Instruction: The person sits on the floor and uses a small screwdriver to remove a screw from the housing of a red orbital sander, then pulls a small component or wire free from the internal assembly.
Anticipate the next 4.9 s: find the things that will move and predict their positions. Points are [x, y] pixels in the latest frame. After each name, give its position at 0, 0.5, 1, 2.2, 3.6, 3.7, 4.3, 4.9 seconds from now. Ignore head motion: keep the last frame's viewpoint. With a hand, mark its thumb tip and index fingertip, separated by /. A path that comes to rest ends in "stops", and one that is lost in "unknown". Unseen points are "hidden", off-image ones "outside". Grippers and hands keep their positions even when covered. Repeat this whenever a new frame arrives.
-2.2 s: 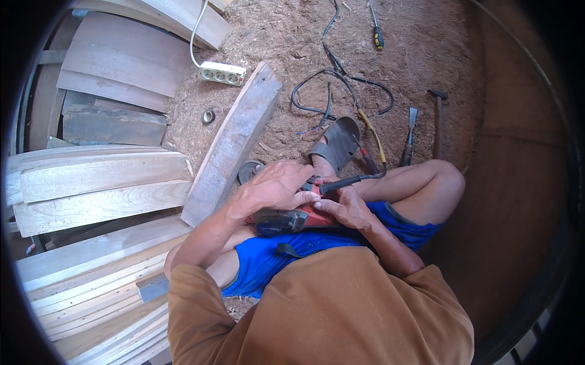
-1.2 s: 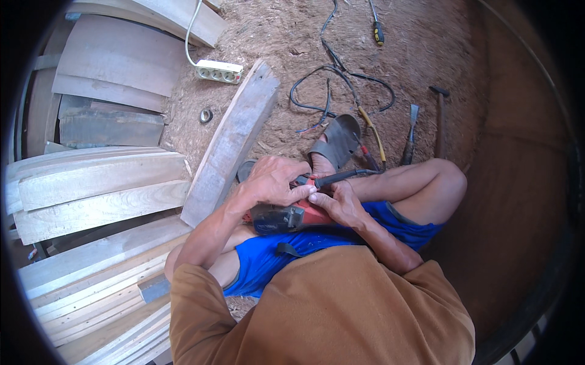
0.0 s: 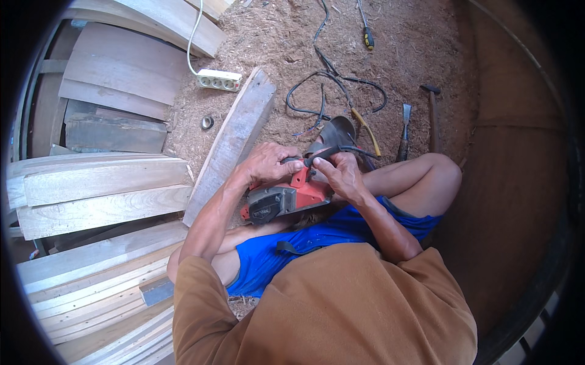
red and grey electric planer: [285, 198] [289, 204] [290, 205] [289, 212] [296, 213] [294, 212] [297, 218] [300, 222]
red and black handle cover: [297, 173] [300, 179] [301, 180] [307, 186] [313, 195] [312, 196] [319, 201] [320, 206]
left hand: [302, 167]/[297, 161] [289, 186]/[306, 167] [292, 185]/[307, 167] [298, 192]/[317, 172] [302, 189]/[303, 177] [297, 193]/[299, 176] [303, 199]/[306, 183] [304, 205]/[306, 189]
right hand: [316, 160]/[311, 164] [320, 171]/[316, 167] [321, 172]/[317, 168] [310, 194]/[311, 186] [338, 195]/[334, 181] [336, 195]/[332, 181] [336, 194]/[334, 188] [338, 202]/[335, 196]

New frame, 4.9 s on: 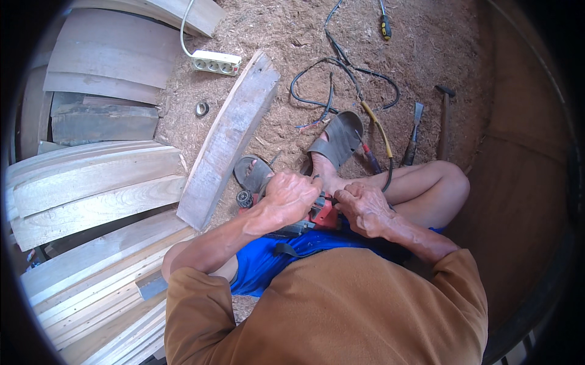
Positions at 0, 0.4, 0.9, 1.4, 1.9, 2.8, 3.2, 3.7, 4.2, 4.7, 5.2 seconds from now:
red and grey electric planer: [300, 224] [299, 223] [297, 220] [294, 223] [294, 220] [294, 218] [294, 216] [304, 216] [287, 208] stops
red and black handle cover: [321, 207] [320, 206] [318, 205] [318, 207] [317, 205] [316, 200] [315, 200] [291, 218] [221, 146] [225, 147] [218, 156]
left hand: [304, 205]/[307, 189] [306, 197]/[308, 187] [306, 195]/[310, 185] [300, 209]/[312, 188] [303, 200]/[306, 190] [305, 186]/[306, 179] [301, 186]/[306, 176] [286, 198]/[312, 181] [220, 150]/[216, 129] [225, 154]/[217, 125] [295, 178]/[293, 162]
right hand: [341, 207]/[338, 200] [338, 202]/[338, 198] [330, 203]/[334, 184] [331, 213]/[332, 195] [329, 208]/[329, 192] [330, 200]/[332, 189] [331, 207]/[327, 183] [339, 199]/[330, 183] [339, 199]/[336, 187] [342, 198]/[340, 183] [341, 188]/[340, 177]

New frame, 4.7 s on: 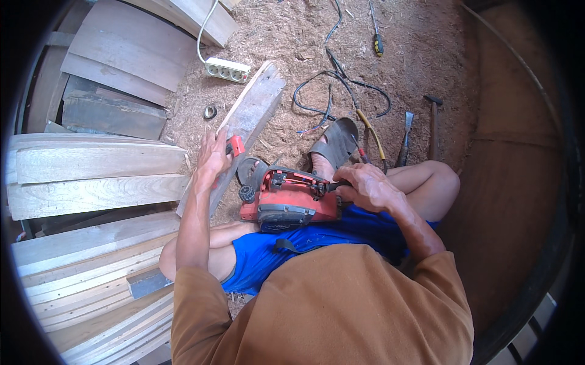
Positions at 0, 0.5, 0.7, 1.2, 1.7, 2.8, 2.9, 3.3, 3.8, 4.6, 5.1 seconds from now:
red and grey electric planer: [289, 202] [289, 200] [291, 199] [296, 186] stops
red-tipped dark-handled screwdriver: [364, 156] [364, 156] [364, 156] [364, 156] [364, 156] hidden hidden [407, 133] [358, 177] [355, 173] [348, 176]
left hand: [229, 156]/[223, 128] [296, 174]/[295, 161] [294, 164]/[291, 163] [298, 153]/[296, 147] [315, 160]/[310, 148] [307, 154]/[323, 142] [308, 153]/[324, 141] [306, 152]/[321, 142] [315, 138]/[321, 143] [308, 151]/[321, 141] [310, 151]/[326, 140]
right hand: [341, 192]/[338, 179] [339, 184]/[338, 174] [341, 174]/[338, 168] [338, 151]/[335, 144] [332, 151]/[326, 144] [362, 153]/[366, 153] [365, 153]/[369, 154] [415, 120]/[402, 124] [367, 189]/[364, 167] [366, 184]/[361, 168] [358, 185]/[354, 169]

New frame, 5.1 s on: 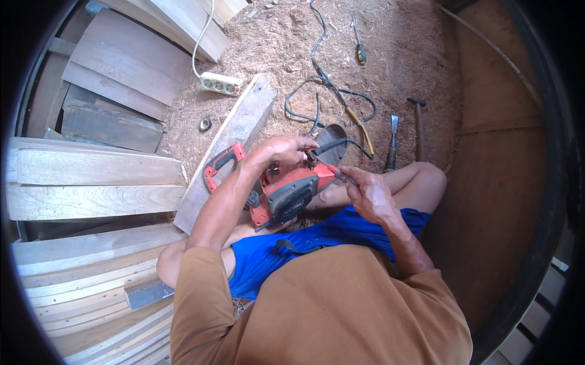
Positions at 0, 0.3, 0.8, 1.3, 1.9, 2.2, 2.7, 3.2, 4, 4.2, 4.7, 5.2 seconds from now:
red-tipped dark-handled screwdriver: [340, 175] [341, 175] [342, 181] [339, 181] [342, 184] [341, 183] [342, 187] [341, 188] [343, 184] [340, 187] [343, 182] [338, 184]
left hand: [303, 157]/[317, 146] [304, 159]/[318, 148] [302, 158]/[316, 145] [305, 162]/[317, 150] [314, 167]/[325, 155] [311, 166]/[322, 151] [311, 165]/[321, 152] [312, 165]/[321, 152] [310, 165]/[319, 155] [311, 167]/[322, 155] [310, 164]/[318, 151] [308, 163]/[319, 151]
right hand: [350, 183]/[345, 169] [349, 183]/[345, 168] [349, 186]/[344, 172] [347, 192]/[346, 180] [351, 201]/[350, 188] [351, 196]/[349, 179] [349, 201]/[342, 189] [346, 199]/[338, 194] [353, 190]/[343, 180] [344, 198]/[335, 183] [354, 183]/[346, 179] [348, 201]/[347, 188]

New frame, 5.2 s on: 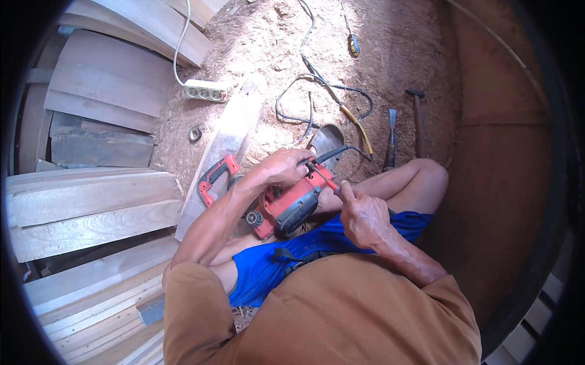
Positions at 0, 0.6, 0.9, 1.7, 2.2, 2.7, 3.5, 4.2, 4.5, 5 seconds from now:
right hand: [348, 209]/[346, 196] [347, 208]/[342, 194] [345, 201]/[344, 184] [351, 192]/[339, 189] [346, 199]/[346, 176] [342, 214]/[344, 194] [354, 204]/[352, 183] [347, 198]/[342, 182] [344, 196]/[334, 191] [350, 188]/[344, 182]

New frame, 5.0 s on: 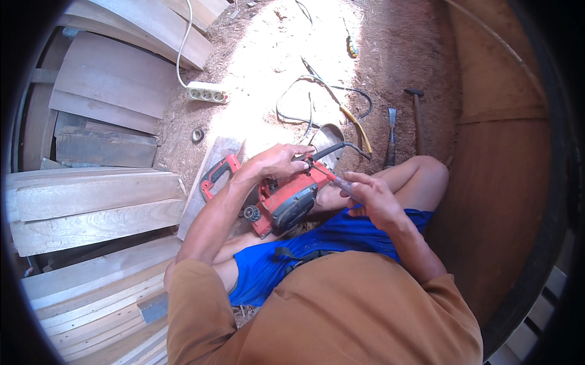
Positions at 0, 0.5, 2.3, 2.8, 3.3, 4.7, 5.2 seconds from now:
right hand: [348, 186]/[342, 180] [340, 198]/[340, 179] [344, 203]/[341, 191] [342, 199]/[342, 194] [352, 183]/[343, 191] [347, 188]/[339, 186] [344, 193]/[344, 177]

